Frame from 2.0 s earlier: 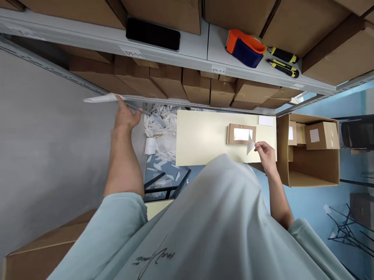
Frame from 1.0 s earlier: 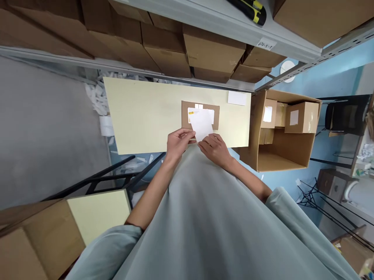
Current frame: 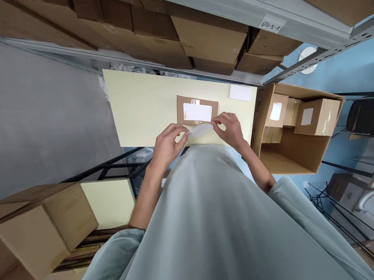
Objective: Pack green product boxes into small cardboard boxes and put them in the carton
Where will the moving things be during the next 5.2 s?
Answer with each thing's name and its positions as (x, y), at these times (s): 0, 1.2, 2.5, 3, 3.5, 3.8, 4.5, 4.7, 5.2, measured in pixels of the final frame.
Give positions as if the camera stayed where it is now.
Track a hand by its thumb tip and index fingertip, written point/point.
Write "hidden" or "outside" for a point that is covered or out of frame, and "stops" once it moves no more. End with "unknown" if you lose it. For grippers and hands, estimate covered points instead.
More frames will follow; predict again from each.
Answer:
white adhesive label: (200, 130) (184, 129) (197, 114) (198, 113) (198, 113) (199, 110) stops
left hand: (188, 133)/(190, 133) (181, 128)/(182, 127) (182, 113)/(182, 116) (183, 113)/(183, 115) (183, 114)/(183, 113) (196, 116)/(198, 104) (196, 118)/(198, 106) (190, 117)/(192, 104) (188, 118)/(189, 103)
right hand: (212, 121)/(210, 124) (202, 142)/(200, 146) (211, 116)/(209, 120) (210, 115)/(209, 120) (212, 116)/(212, 118) (200, 116)/(200, 104) (203, 118)/(205, 105) (211, 118)/(213, 106) (210, 119)/(212, 107)

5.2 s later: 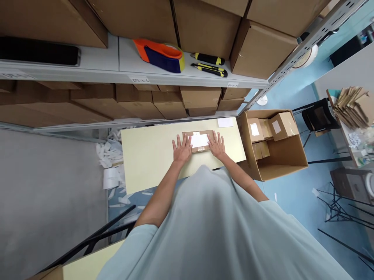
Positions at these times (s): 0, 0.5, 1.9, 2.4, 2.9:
small taped cardboard box: (199, 141) (199, 141) (194, 148) (194, 155) (214, 170)
left hand: (192, 146)/(191, 136) (196, 149)/(196, 140) (180, 149)/(181, 148) (180, 158)/(180, 156) unknown
right hand: (209, 142)/(208, 134) (206, 143)/(205, 135) (207, 142)/(207, 142) (208, 151)/(207, 148) (225, 164)/(222, 161)

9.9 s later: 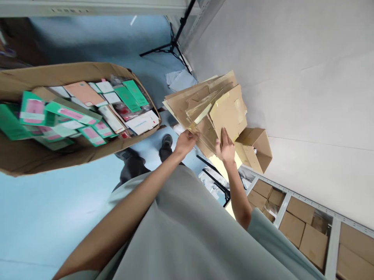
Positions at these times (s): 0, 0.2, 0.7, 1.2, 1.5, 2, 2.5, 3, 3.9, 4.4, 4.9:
bunch of plain flattened boxes: (228, 114) (222, 118) (254, 119) (255, 123) (228, 118) (255, 117) (232, 120) (232, 114) (250, 109) stops
flattened box with two labels: hidden hidden hidden hidden hidden hidden (208, 134) (208, 131) (204, 68) (222, 130) (219, 126)
left hand: (201, 134)/(198, 134) (204, 133)/(201, 136) (202, 136)/(199, 132) (201, 128)/(198, 132) (204, 137)/(200, 140) (206, 139)/(200, 134) (218, 144)/(212, 138) (211, 139)/(203, 137) (182, 133)/(161, 122) (212, 143)/(207, 140) (201, 139)/(196, 139)
right hand: (215, 140)/(220, 128) (210, 144)/(218, 131) (247, 145)/(252, 137) (249, 149)/(254, 140) (219, 149)/(223, 137) (252, 146)/(256, 132) (215, 147)/(215, 139) (227, 148)/(225, 147) (206, 155)/(202, 149) (233, 155)/(226, 156) (223, 154)/(222, 153)

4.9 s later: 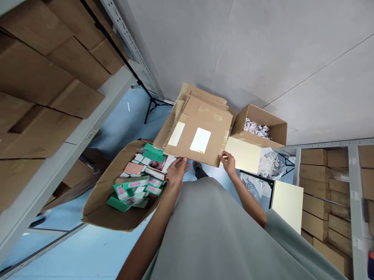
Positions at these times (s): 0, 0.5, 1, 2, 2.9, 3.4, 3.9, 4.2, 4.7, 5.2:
flattened box with two labels: (198, 134) (199, 132) (143, 107) (110, 128) (157, 133) (146, 150) (161, 128) (163, 131) (156, 129) (176, 126)
flattened box with white and yellow label: (206, 125) (206, 125) (206, 125) hidden (245, 84) (179, 138) (102, 122) (107, 127) (114, 120) (135, 115)
flattened box with wide blue-tipped label: hidden hidden hidden hidden hidden (209, 120) (199, 127) (199, 129) (208, 126) (215, 134)
left hand: (187, 157)/(185, 158) (198, 152)/(193, 157) (142, 152)/(134, 159) (108, 173)/(107, 170) (158, 161)/(151, 161) (175, 160)/(170, 159) (113, 164)/(111, 158) (118, 165)/(116, 161) (114, 169)/(122, 163) (121, 160)/(132, 155)
right hand: (219, 154)/(220, 152) (218, 152)/(222, 150) (220, 143)/(220, 140) unknown

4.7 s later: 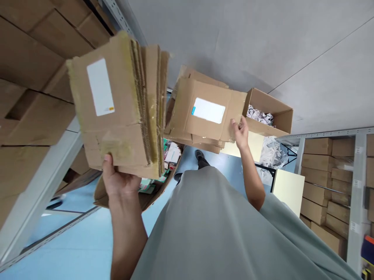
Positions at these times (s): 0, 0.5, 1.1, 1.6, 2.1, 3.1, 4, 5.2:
flattened box with two labels: (152, 113) (173, 110) (163, 132) (196, 110) (199, 111) hidden hidden hidden
flattened box with white and yellow label: (108, 105) (130, 101) (193, 123) (157, 103) (166, 106) hidden hidden hidden
flattened box with wide blue-tipped label: (207, 111) (215, 121) (226, 123) hidden hidden hidden hidden hidden
flattened box with white and blue label: hidden hidden hidden (212, 118) (267, 68) (118, 81) (136, 87) (132, 78)
flattened box with wide white label: hidden hidden hidden hidden (212, 130) (201, 115) (231, 104) (187, 94)
left hand: (110, 152)/(119, 148) (117, 144)/(129, 141) (189, 144)/(186, 143) (148, 133)/(150, 130) (165, 136)/(165, 134) (130, 135)/(130, 129) (136, 135)/(141, 134) (128, 112)/(127, 111)
right hand: (231, 120)/(231, 115) (234, 132)/(235, 132) (222, 130)/(220, 127) (227, 132)/(229, 134) (275, 122)/(272, 117) (214, 135)/(219, 137) (247, 129)/(246, 130) (205, 135)/(210, 133)

